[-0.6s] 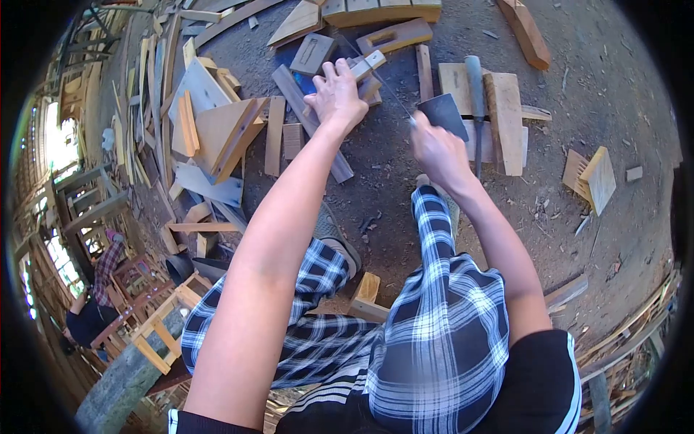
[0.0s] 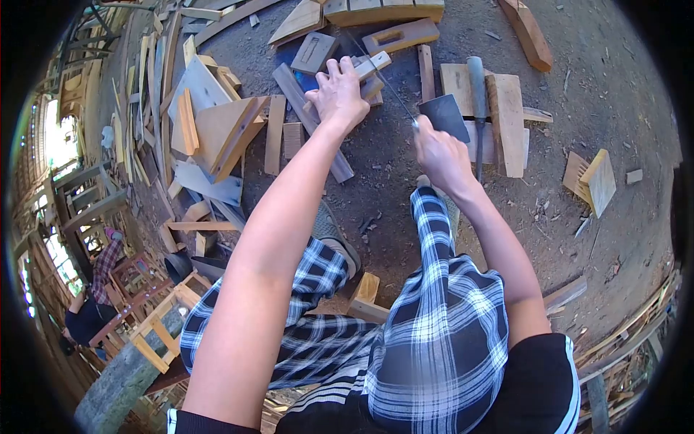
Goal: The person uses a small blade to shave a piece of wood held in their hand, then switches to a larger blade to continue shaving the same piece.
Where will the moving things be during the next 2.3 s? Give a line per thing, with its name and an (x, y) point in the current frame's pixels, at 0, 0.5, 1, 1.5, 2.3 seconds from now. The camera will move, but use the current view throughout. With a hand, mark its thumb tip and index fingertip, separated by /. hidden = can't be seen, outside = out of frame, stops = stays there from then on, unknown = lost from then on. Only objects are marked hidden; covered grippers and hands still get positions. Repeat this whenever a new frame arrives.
thin-bladed hand saw: (393, 92) (398, 102) (385, 71) (377, 65) (402, 94)
small pale wood piece: (367, 67) (368, 66) (380, 71) (376, 69) (371, 67)
left hand: (361, 102)/(344, 63) (363, 102)/(344, 62) (366, 102)/(358, 63) (365, 100)/(354, 64) (368, 100)/(348, 66)
right hand: (421, 132)/(425, 134) (426, 142)/(431, 144) (410, 104)/(414, 107) (398, 93)/(408, 102) (432, 134)/(438, 140)

